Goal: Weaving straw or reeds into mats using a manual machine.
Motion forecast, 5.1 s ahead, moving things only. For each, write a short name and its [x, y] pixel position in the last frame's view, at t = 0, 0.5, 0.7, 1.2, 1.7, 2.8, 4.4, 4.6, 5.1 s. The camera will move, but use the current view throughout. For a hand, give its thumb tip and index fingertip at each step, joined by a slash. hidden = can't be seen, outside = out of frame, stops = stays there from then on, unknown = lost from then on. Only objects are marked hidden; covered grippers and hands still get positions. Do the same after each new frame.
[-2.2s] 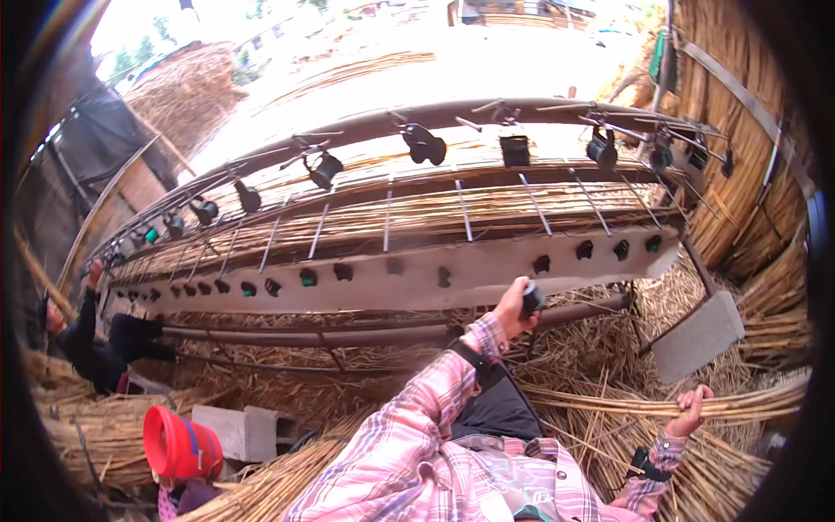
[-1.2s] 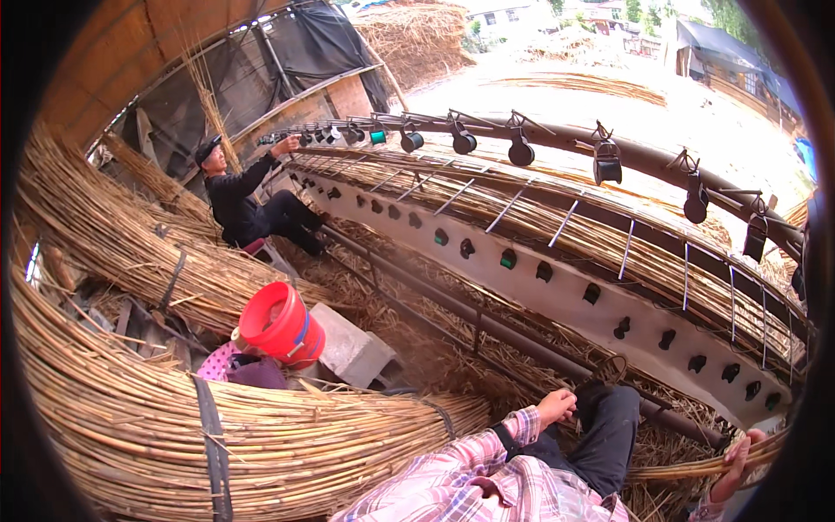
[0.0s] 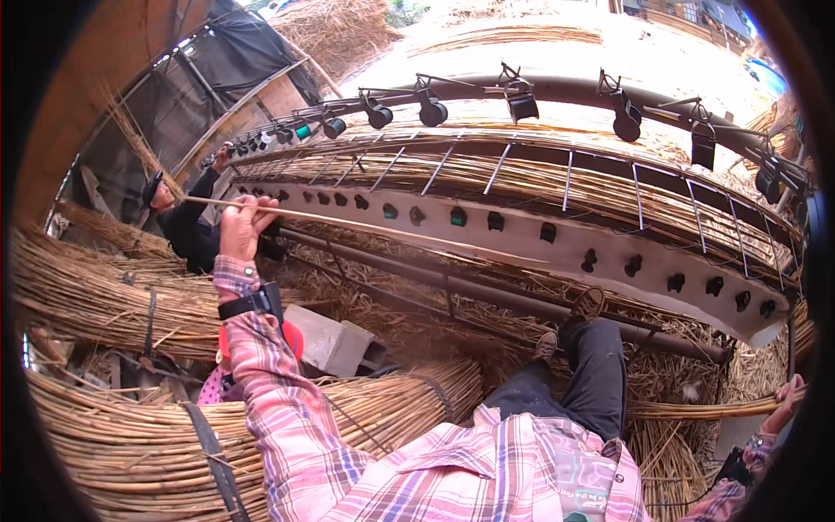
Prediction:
handful of reeds: [755, 363] [739, 379] [735, 379] [740, 380] [739, 398] [770, 356] hidden hidden hidden
single reed stalk: [339, 222] [319, 261] [374, 256] [410, 260] [448, 252] [666, 292] [690, 187] [696, 195] hidden
left hand: [253, 195]/[254, 198] [281, 242]/[285, 243] [360, 239]/[363, 239] [411, 248]/[415, 250] [452, 245]/[457, 247] [680, 299]/[688, 296] [552, 146]/[545, 147] [623, 173]/[614, 166] [599, 160]/[596, 158]

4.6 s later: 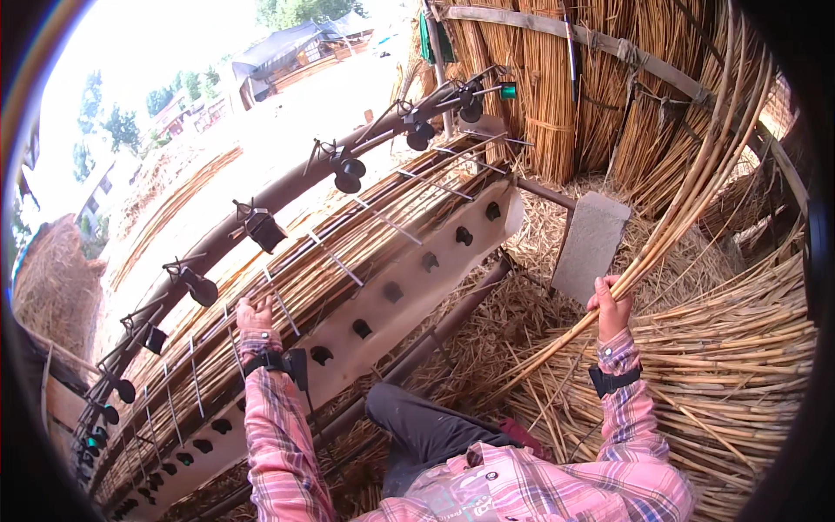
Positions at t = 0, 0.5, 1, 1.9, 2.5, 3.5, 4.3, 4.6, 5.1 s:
handful of reeds: [659, 241] [661, 252] [516, 223] [466, 209] [540, 280] [567, 297] [552, 290] [568, 303] [616, 283]
pair of long reeds: hidden hidden hidden hidden [255, 367] [245, 503] [224, 507] [222, 515] [269, 361]
left hand: [266, 297]/[257, 298] [250, 300]/[248, 300] [454, 353]/[450, 333] [466, 373]/[464, 362] [285, 374]/[292, 371] [249, 488]/[261, 490] [232, 499]/[236, 497] outside [170, 449]/[176, 447]
right hand: [600, 280]/[601, 285] [599, 283]/[602, 286] [480, 324]/[491, 313] [447, 368]/[453, 357] [483, 335]/[483, 339] [521, 327]/[517, 334] [513, 318]/[511, 323] [539, 312]/[536, 316] [550, 324]/[548, 329]

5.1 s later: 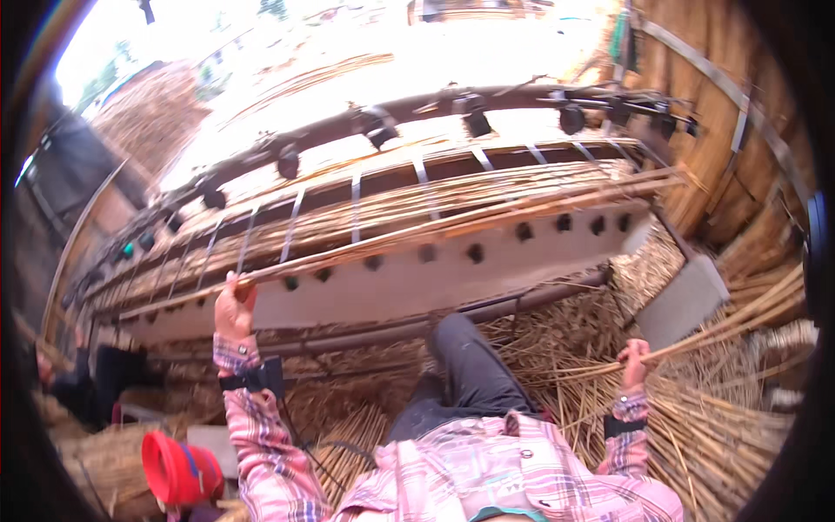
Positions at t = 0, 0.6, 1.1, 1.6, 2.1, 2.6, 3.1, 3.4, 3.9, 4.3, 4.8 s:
handful of reeds: [698, 339] [735, 343] [730, 345] [693, 317] [714, 269] [728, 241] [653, 160] [618, 159] [750, 215] [717, 194] [750, 235]
pair of long reeds: [385, 239] [485, 161] [478, 155] hidden hidden hidden hidden hidden hidden hidden hidden
pair of long reeds: hidden hidden hidden hidden hidden hidden hidden hidden [566, 130] [617, 153] [384, 204]
left hand: [229, 275]/[236, 276] [405, 164]/[406, 162] [416, 167]/[416, 166] [436, 209]/[439, 204] [345, 200]/[335, 193] [375, 202]/[374, 188] [585, 352]/[595, 333] [563, 347]/[565, 334] [558, 334]/[557, 327] [563, 353]/[567, 339] [470, 287]/[469, 284]
right hand: [633, 341]/[629, 344] [634, 348]/[630, 348] [633, 341]/[626, 344] [636, 318]/[635, 317] [625, 295]/[617, 302] [616, 300]/[614, 298] [599, 325]/[601, 314] [569, 329]/[578, 314] [627, 310]/[620, 317] [583, 329]/[587, 324] [609, 323]/[604, 325]

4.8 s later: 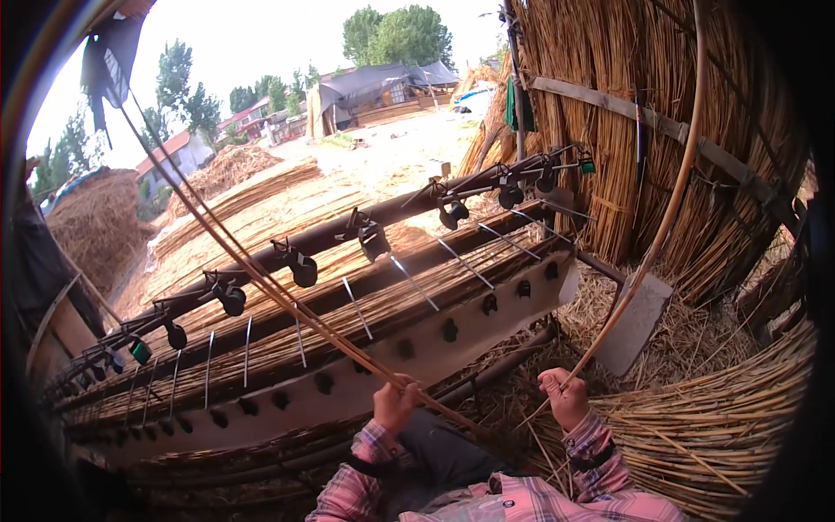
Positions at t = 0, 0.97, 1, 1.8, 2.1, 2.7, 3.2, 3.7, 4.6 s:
handful of reeds: [659, 241] [700, 308] [702, 309] [709, 322] [708, 324] [620, 246] [211, 418] [253, 445] hidden
pair of long reeds: [320, 329] [414, 317] [418, 313] [420, 293] [409, 281] hidden hidden hidden hidden
left hand: [412, 386]/[411, 383] [239, 348]/[246, 350] [245, 344]/[253, 347] [296, 314]/[306, 317] [323, 295]/[338, 293] [469, 365]/[462, 341] [215, 425]/[234, 423] [260, 435]/[266, 433] [206, 343]/[208, 349]
right hand: [546, 377]/[544, 380] [595, 373]/[588, 381] [596, 374]/[590, 382] [597, 377]/[591, 383] [596, 378]/[590, 382] [536, 353]/[534, 360] [409, 444]/[395, 420] [351, 421]/[337, 416] [428, 442]/[422, 438]

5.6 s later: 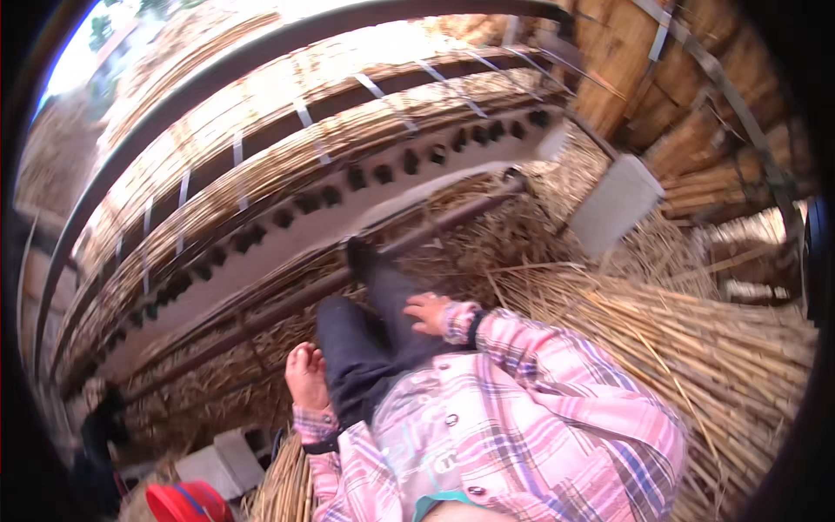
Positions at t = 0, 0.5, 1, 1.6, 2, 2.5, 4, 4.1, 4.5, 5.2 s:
pair of reeds with bent tip: hidden hidden [715, 301] [343, 166] [215, 317] [179, 349] [347, 111] [349, 103] hidden hidden
left hand: [299, 350]/[303, 346] [305, 336]/[310, 333] [314, 320]/[319, 318] [427, 216]/[435, 210] [87, 322]/[107, 321] [108, 380]/[113, 370] [264, 155]/[257, 150] [265, 122]/[281, 129] [257, 160]/[280, 152] [265, 317]/[275, 309]
right hand: [420, 326]/[412, 309] [624, 320]/[638, 314] [616, 277]/[620, 274] [440, 288]/[414, 272] [372, 312]/[351, 271] [374, 266]/[376, 260] [414, 286]/[410, 268] [407, 298]/[401, 282] [562, 270]/[567, 265] [672, 294]/[675, 295]

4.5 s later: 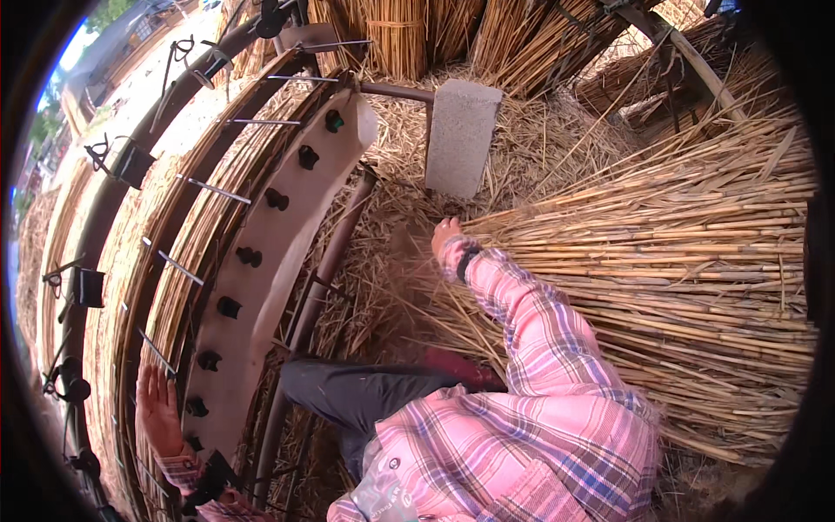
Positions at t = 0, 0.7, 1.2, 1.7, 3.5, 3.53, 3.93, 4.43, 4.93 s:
thick handful of reeds: hidden [635, 161] [517, 76] [182, 148] [103, 481] [102, 485] hidden hidden hidden
left hand: [138, 392]/[144, 369] [249, 482]/[249, 472] [252, 372]/[260, 363] [197, 193]/[181, 142] unknown
right hand: [441, 248]/[444, 237] [569, 186]/[573, 183] [431, 219]/[432, 210] [370, 353]/[360, 343] [271, 353]/[230, 290] [250, 386]/[204, 326] outside/[118, 508] unknown

